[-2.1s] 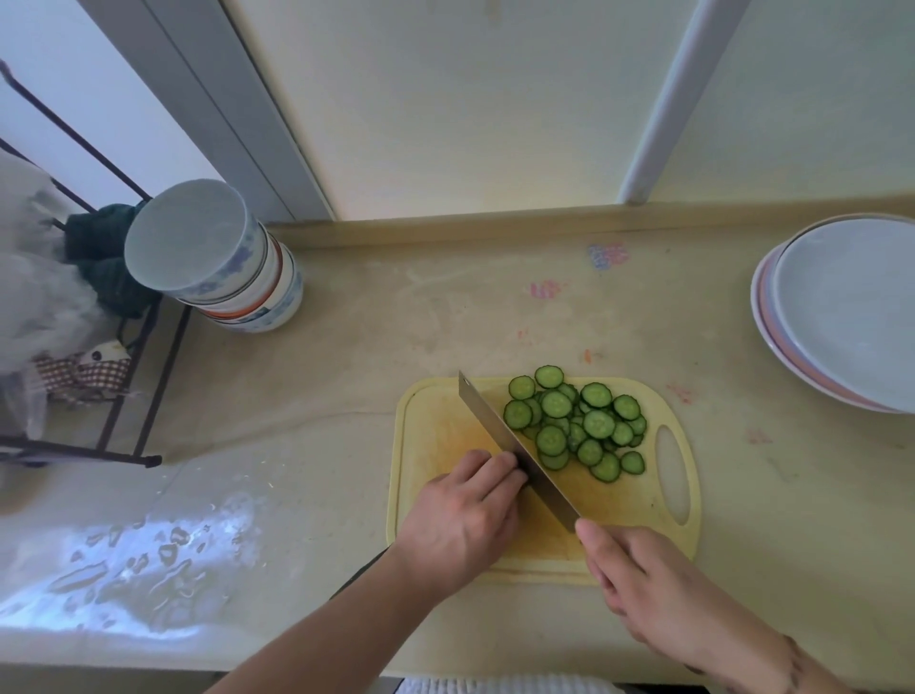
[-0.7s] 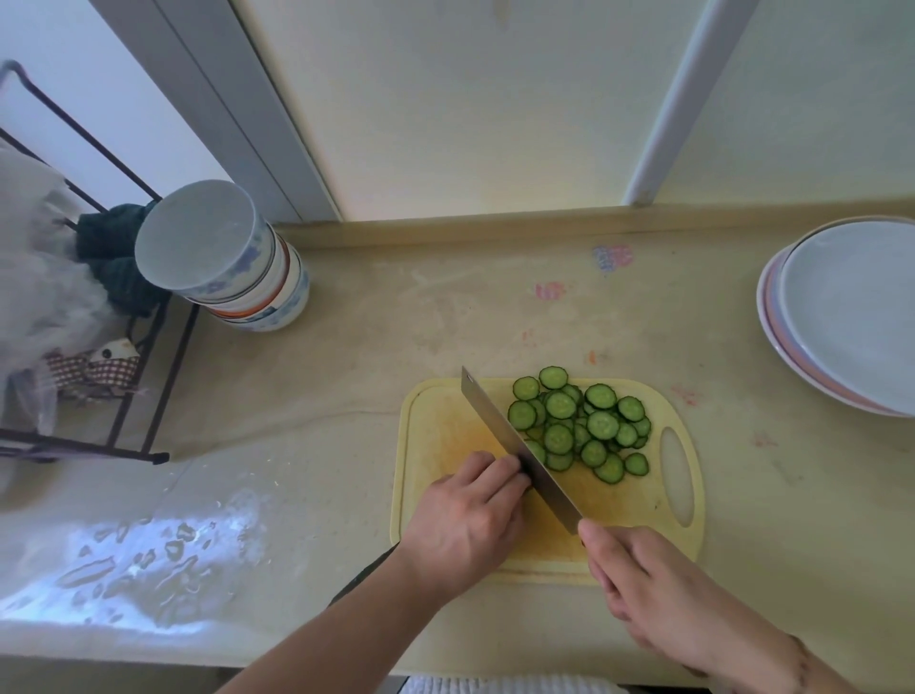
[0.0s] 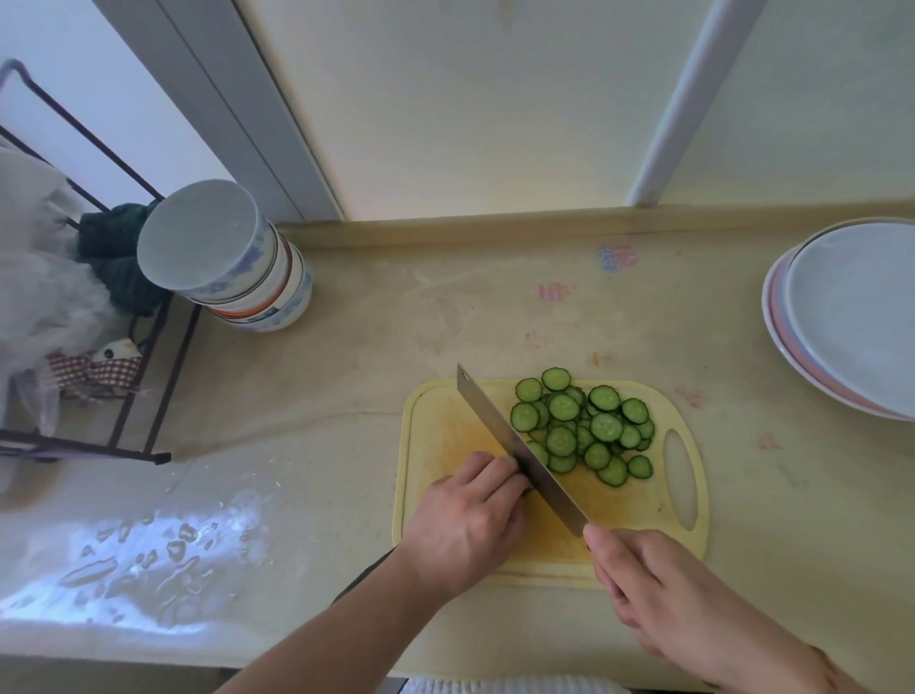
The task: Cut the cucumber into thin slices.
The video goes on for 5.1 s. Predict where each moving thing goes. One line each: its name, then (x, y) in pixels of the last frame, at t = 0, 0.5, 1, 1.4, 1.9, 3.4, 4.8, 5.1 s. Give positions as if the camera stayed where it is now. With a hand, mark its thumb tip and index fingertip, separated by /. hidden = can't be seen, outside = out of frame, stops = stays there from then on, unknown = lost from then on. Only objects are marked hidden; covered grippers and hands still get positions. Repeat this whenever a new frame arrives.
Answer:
cleaver with wooden handle: (526, 455) (520, 455) (521, 455) (518, 455) (515, 457) (515, 458) (564, 479) (608, 509)
left hand: (518, 488)/(525, 481) (517, 488)/(523, 479) (516, 489)/(523, 482) (517, 488)/(521, 485) (517, 484)/(520, 485) (510, 482)/(511, 489) (572, 523)/(573, 468) (550, 481)/(536, 428)
right hand: (584, 524)/(619, 586) (573, 522)/(609, 578) (575, 519)/(609, 582) (571, 521)/(606, 578) (572, 523)/(607, 581) (573, 527)/(609, 584) (611, 563)/(621, 533) (652, 568)/(703, 594)

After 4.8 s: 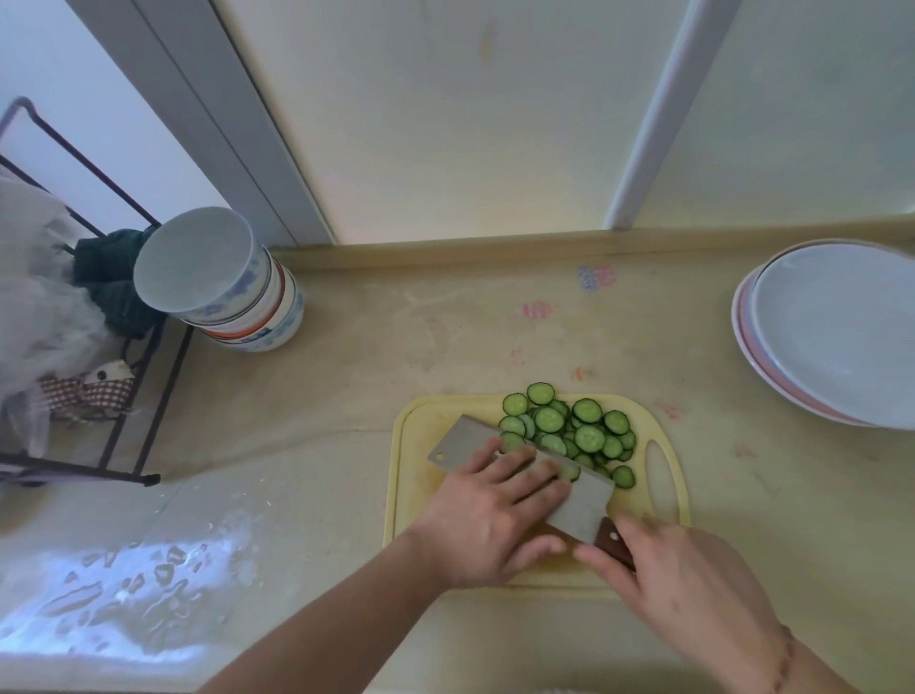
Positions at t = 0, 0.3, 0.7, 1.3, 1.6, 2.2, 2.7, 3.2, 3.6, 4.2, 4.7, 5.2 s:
cleaver with wooden handle: (550, 489) (593, 518) (638, 530) (538, 474) (514, 492) (518, 491) (505, 488) (513, 480) (503, 483) stops
long dark green cucumber: (423, 564) (423, 564) (423, 560) (395, 586) (393, 585) stops
left hand: (559, 532)/(560, 480) (537, 492)/(523, 441) (494, 536)/(480, 483) (468, 551)/(472, 502) (481, 547)/(501, 501) (485, 541)/(509, 504) (485, 544)/(505, 507) (489, 534)/(504, 506) stops
right hand: (595, 568)/(607, 541) (635, 574)/(686, 599) (707, 606)/(738, 642) (590, 523)/(621, 586) (570, 551)/(602, 607) (577, 567)/(608, 628) (557, 552)/(585, 608) (570, 551)/(603, 609) (554, 550)/(586, 610) (563, 555)/(595, 612) (550, 537)/(579, 596) (561, 550)/(594, 608)

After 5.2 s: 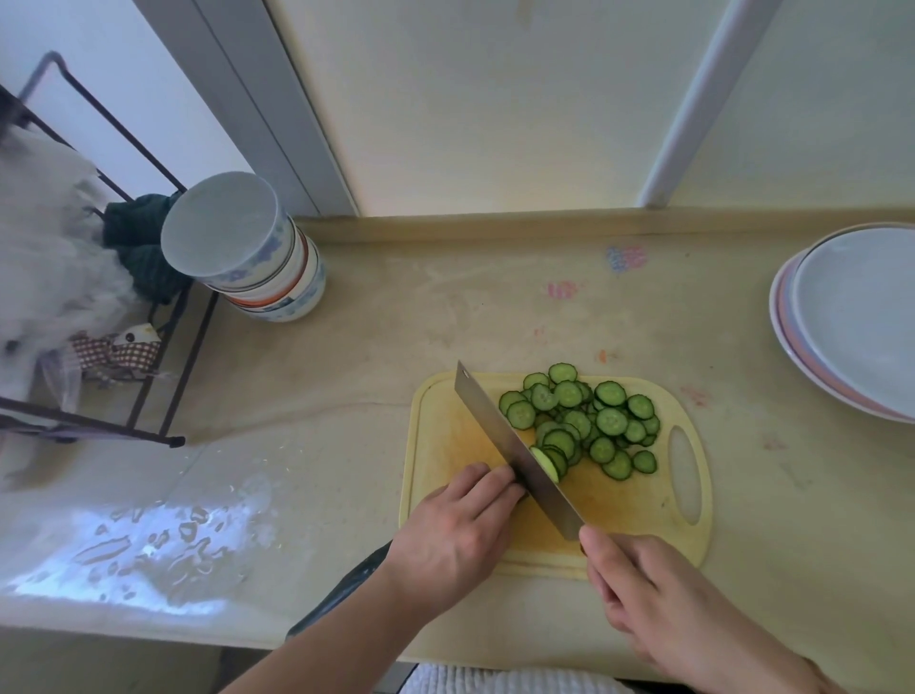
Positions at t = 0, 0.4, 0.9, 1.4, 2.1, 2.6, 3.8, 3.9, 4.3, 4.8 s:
cleaver with wooden handle: (523, 458) (511, 458) (520, 455) (549, 458) (617, 467) (686, 444) (660, 476) (576, 470) (532, 464) (519, 476)
long dark green cucumber: (405, 548) (404, 547) (406, 551) (451, 537) (451, 537) (451, 537) (485, 533) (473, 537) (420, 529) (422, 524)
left hand: (508, 508)/(517, 485) (507, 510)/(516, 485) (500, 513)/(514, 500) (550, 510)/(560, 464) (552, 464)/(556, 439) (541, 436)/(568, 429) (514, 466)/(512, 449) (524, 511)/(521, 486) (499, 499)/(504, 488) (500, 498)/(505, 483)
right hand: (580, 528)/(612, 588) (561, 515)/(589, 574) (576, 520)/(622, 565) (588, 528)/(641, 543) (660, 539)/(712, 549) (734, 529)/(787, 551) (734, 551)/(737, 597) (652, 552)/(684, 609) (590, 510)/(623, 570) (585, 547)/(617, 605)

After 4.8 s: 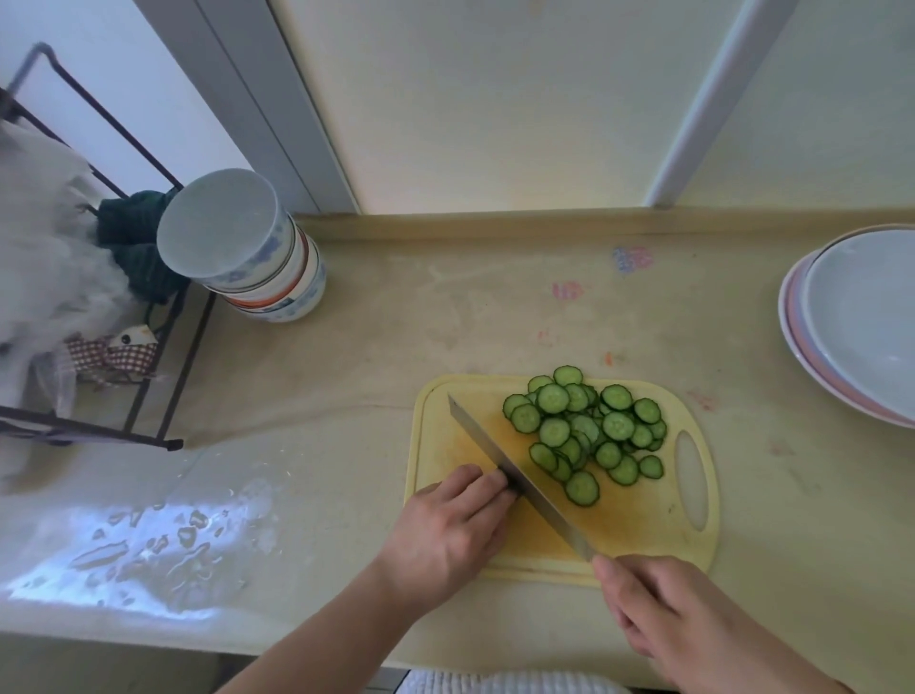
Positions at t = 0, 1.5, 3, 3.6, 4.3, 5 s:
cleaver with wooden handle: (526, 485) (500, 463) (511, 463) (491, 466) (495, 473) (509, 459)
left hand: (505, 504)/(510, 488) (502, 496)/(504, 484) (503, 495)/(500, 495) (498, 491)/(496, 496) (495, 487)/(490, 500) (495, 510)/(502, 498)
right hand: (595, 560)/(627, 618) (555, 520)/(590, 577) (570, 527)/(602, 589) (547, 522)/(576, 579) (556, 539)/(592, 601) (563, 527)/(597, 586)

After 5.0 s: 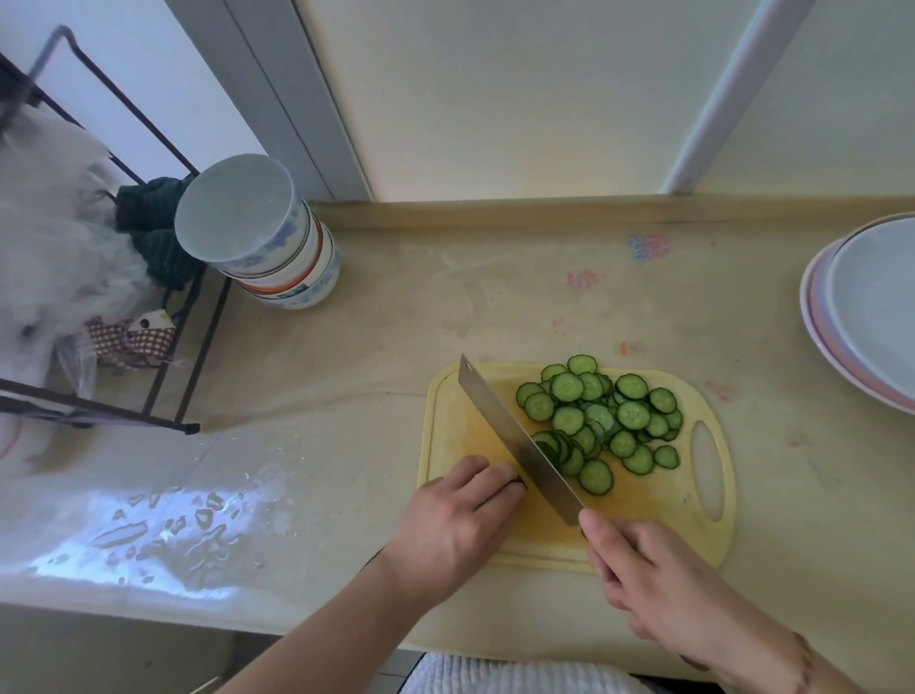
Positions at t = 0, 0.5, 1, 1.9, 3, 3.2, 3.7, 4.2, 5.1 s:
cleaver with wooden handle: (523, 445) (523, 457) (514, 451) (503, 449) (511, 451) (516, 449) (506, 451) stops
right hand: (578, 512)/(611, 573) (585, 532)/(617, 591) (569, 507)/(603, 568) (559, 502)/(595, 565) (560, 508)/(595, 571) (572, 516)/(607, 579) stops

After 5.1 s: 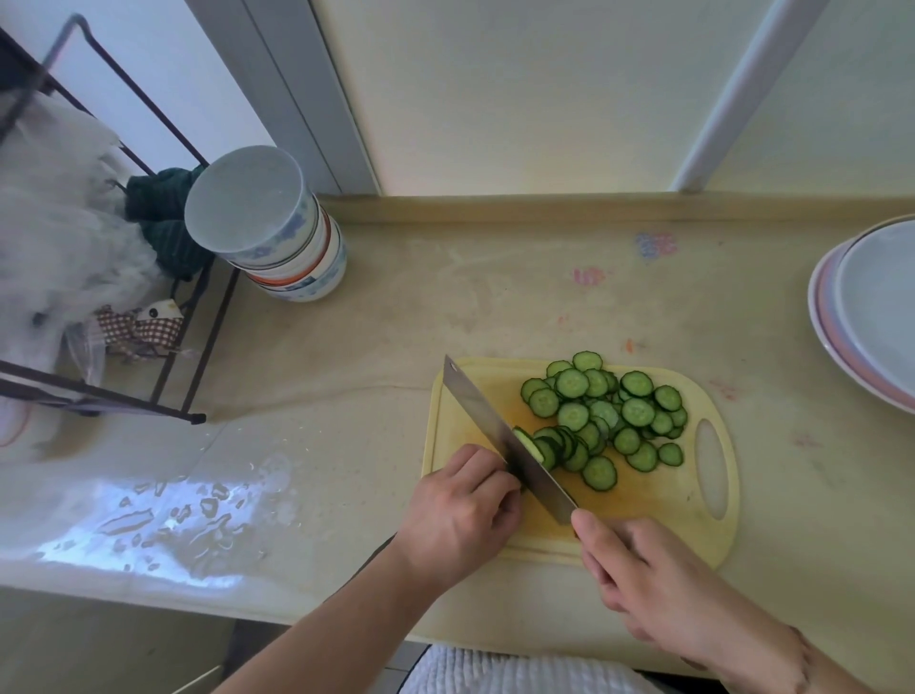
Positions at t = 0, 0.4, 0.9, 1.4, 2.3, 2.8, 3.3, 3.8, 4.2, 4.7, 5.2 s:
cleaver with wooden handle: (512, 444) (504, 447) (511, 439) (495, 444) (574, 437) (612, 456) (697, 474) (854, 515) (597, 480) (575, 460) (562, 455)
long dark green cucumber: (429, 517) (429, 518) (429, 517) (427, 517) (442, 518) (463, 518) (483, 518) (504, 518) (426, 551) (440, 536) (447, 517)
pile of cucumber slices: (602, 418) (602, 418) (602, 418) (602, 418) (618, 419) (629, 404) (622, 402) (639, 420) (624, 425) (618, 413) (611, 411)
left hand: (509, 479)/(510, 486) (508, 479)/(510, 488) (504, 482)/(503, 492) (506, 482)/(503, 494) (519, 499)/(518, 487) (645, 498)/(657, 456) (646, 465)/(660, 443) (624, 455)/(635, 435) (514, 528)/(502, 478) (516, 508)/(511, 466) (518, 486)/(534, 463)
right hand: (572, 511)/(608, 572) (559, 509)/(595, 571) (566, 497)/(599, 563) (548, 504)/(581, 564) (627, 520)/(664, 523) (694, 573)/(676, 500) (741, 542)/(794, 567) outside (688, 569)/(712, 624) (637, 521)/(659, 584) (622, 536)/(650, 603)

